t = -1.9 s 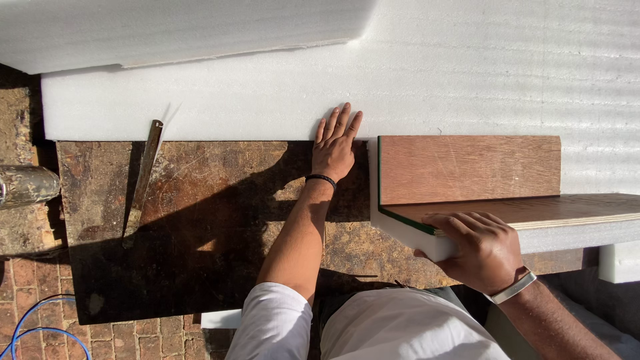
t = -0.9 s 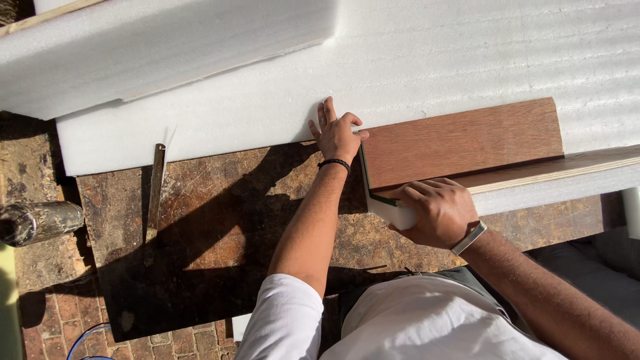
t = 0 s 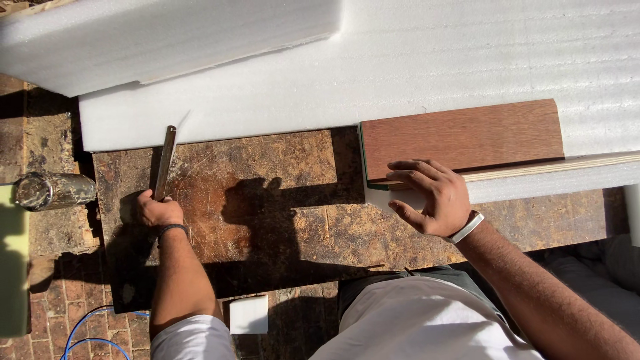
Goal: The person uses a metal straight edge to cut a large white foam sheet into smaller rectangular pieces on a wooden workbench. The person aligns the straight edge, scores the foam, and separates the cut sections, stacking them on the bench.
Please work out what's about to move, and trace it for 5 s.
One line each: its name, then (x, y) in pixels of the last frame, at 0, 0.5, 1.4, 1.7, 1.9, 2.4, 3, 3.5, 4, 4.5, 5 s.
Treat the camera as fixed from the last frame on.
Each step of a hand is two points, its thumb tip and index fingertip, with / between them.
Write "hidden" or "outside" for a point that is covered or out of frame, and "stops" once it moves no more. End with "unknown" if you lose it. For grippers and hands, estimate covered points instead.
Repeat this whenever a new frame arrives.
long metal blade: (161, 185) (319, 113) (435, 113) (414, 117) (428, 110) (444, 106) (477, 103) (582, 90) (633, 89) outside outside
left hand: (168, 200)/(155, 193) (335, 124)/(330, 118) (482, 151)/(442, 147) (473, 148)/(440, 142) (454, 155)/(426, 145) (431, 162)/(410, 147) (439, 165)/(412, 145) (455, 158)/(411, 149) (438, 166)/(406, 164) (439, 160)/(405, 158) outside/(635, 123)
right hand: (392, 201)/(393, 178) (415, 155)/(414, 126) (458, 111)/(450, 106) (429, 113)/(416, 114) (450, 108)/(425, 110) (453, 117)/(423, 111) (483, 126)/(453, 108) (584, 103)/(561, 98) (639, 103)/(621, 93) outside outside

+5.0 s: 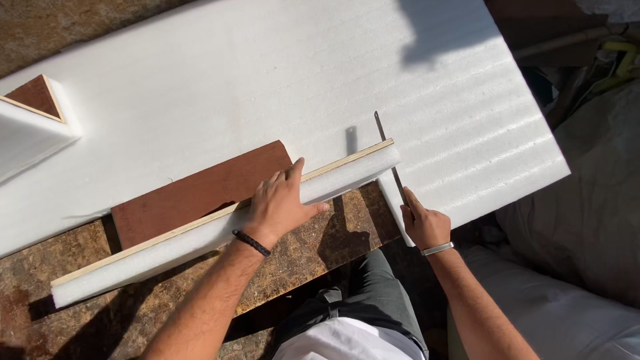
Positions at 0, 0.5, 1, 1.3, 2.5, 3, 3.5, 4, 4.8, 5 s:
long metal blade: (394, 170) (373, 157) (371, 155) (380, 180) (406, 243) (368, 146) (369, 148) (372, 154) (370, 153) (369, 149)
left hand: (317, 202)/(292, 158) (324, 203)/(298, 179) (324, 204)/(295, 180) (324, 205)/(294, 181) (323, 194)/(293, 171) stops
right hand: (404, 206)/(406, 186) (387, 195)/(386, 176) (386, 198)/(387, 179) (387, 200)/(387, 183) (428, 277)/(425, 254) (383, 185)/(381, 165) (386, 186)/(385, 166) stops

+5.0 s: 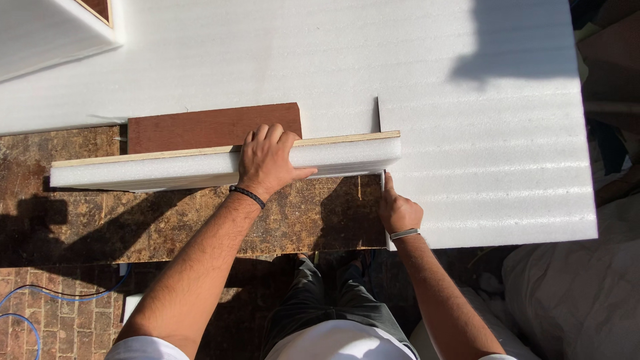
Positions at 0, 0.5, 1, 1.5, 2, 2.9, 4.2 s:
long metal blade: (382, 150) (384, 173) (382, 178) (379, 183) (373, 162) (401, 156) (377, 146)
L-shaped plywood piece padded with white foam: (224, 152) (224, 152) (224, 152) (214, 170) (194, 183) (174, 185) (168, 186)
left hand: (311, 175)/(291, 143) (311, 177)/(291, 145) (296, 179)/(283, 144) (268, 201)/(257, 163) (273, 210)/(265, 180) (272, 219)/(265, 186) (261, 223)/(253, 189)
right hand: (384, 198)/(389, 177) (385, 198)/(388, 179) (382, 204)/(387, 185) (385, 203)/(386, 182) (380, 168)/(382, 160) (427, 159)/(433, 157) (398, 137)/(400, 136)

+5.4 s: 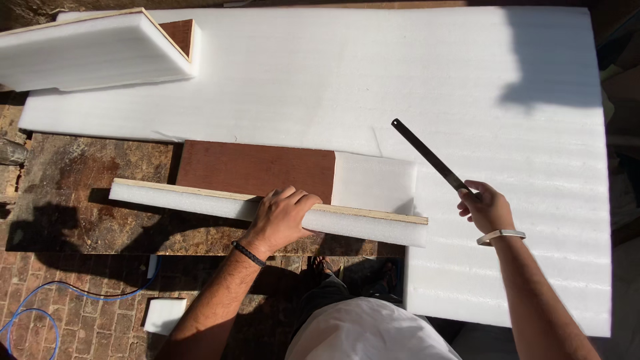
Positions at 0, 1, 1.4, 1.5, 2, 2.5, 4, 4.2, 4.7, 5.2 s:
long metal blade: (435, 162) (431, 179) (380, 218) (361, 233) (263, 209) (106, 162) (160, 202) (154, 206) (113, 192) (106, 184)
L-shaped plywood piece padded with white foam: (268, 194) (206, 250) (116, 230) (78, 232) (74, 225) (84, 225) (121, 191) (92, 199) (88, 195) (93, 191)
left hand: (315, 236)/(316, 201) (231, 274)/(242, 256) (155, 249)/(151, 219) (130, 247)/(124, 217) (132, 240)/(124, 215) (134, 239)/(128, 206) (85, 239)/(83, 227) (95, 220)/(83, 199) (112, 194)/(115, 156) (126, 179)/(124, 164)
right hand: (458, 194)/(462, 190) (439, 216)/(439, 215) (391, 270)/(391, 270) (373, 282)/(374, 282) (282, 254)/(283, 256) (156, 200)/(156, 199) (163, 259)/(162, 257) (156, 255)/(155, 255) (106, 248)/(113, 234) (111, 235)/(104, 215)

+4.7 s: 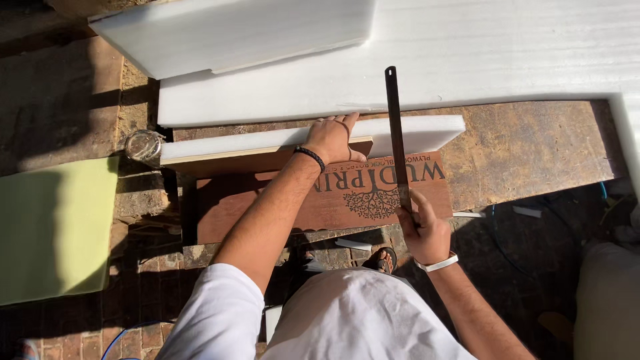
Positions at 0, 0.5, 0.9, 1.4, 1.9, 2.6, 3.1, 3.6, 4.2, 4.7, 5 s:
long metal blade: (398, 148) (371, 145) (370, 134) (373, 149) (371, 140) (372, 158) (371, 171) (379, 158) (388, 168) (399, 170) (410, 204)
L-shaped plywood piece padded with white foam: (315, 172) (306, 171) (309, 171) (308, 171) (309, 165) (307, 169) (308, 168) (315, 159) (321, 174) (313, 188) (305, 189)
small square white foam piece: hidden hidden hidden hidden hidden hidden hidden hidden (467, 128) (463, 137) (457, 141)
left hand: (362, 160)/(353, 119) (356, 146)/(345, 132) (355, 150)/(344, 133) (356, 152)/(346, 127) (357, 151)/(343, 126) (357, 153)/(344, 126) (356, 151)/(344, 123) (339, 154)/(350, 119) (376, 180)/(412, 150) (392, 207)/(416, 169) (391, 205)/(416, 169)
right hand: (400, 211)/(411, 193) (389, 200)/(389, 177) (385, 189)/(387, 165) (383, 195)/(385, 172) (381, 187)/(384, 168) (378, 201)/(380, 184) (377, 211)/(380, 195) (386, 216)/(390, 194) (395, 224)/(399, 204) (410, 230)/(410, 213) (419, 233)/(415, 216)

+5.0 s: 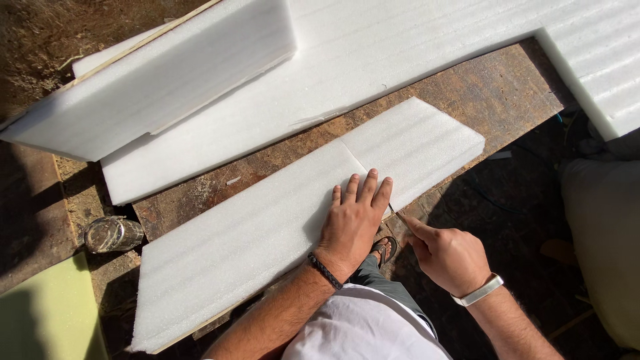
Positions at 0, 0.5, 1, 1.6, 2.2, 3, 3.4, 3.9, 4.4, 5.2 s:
long metal blade: (391, 208) (438, 253) (485, 116) (511, 63) (461, 43) (519, 90) (448, 141) (357, 178) (341, 120) (387, 134)
L-shaped plywood piece padded with white foam: (285, 230) (281, 217) (298, 233) (294, 269) (296, 270) (290, 228) (297, 252) (311, 272) (307, 200) (307, 194)
small square white foam piece: (414, 147) (406, 137) (412, 151) (420, 151) (411, 135) (490, 100) (482, 115) stops
left hand: (374, 217)/(385, 176) (347, 194)/(366, 158) (358, 223)/(377, 186) (378, 253)/(396, 223) (386, 257)/(401, 232) (355, 211)/(363, 168) (370, 250)/(377, 211) (399, 273)/(396, 255) (377, 224)/(391, 207) (220, 229)/(182, 229)
right hand: (408, 235)/(400, 218) (502, 293)/(487, 269) (466, 174)/(457, 168) (483, 129)/(476, 128) (461, 95)/(460, 99) (489, 130)/(489, 127) (442, 180)/(436, 179) (384, 228)/(379, 229) (378, 179)/(376, 176) (388, 187)/(385, 182)

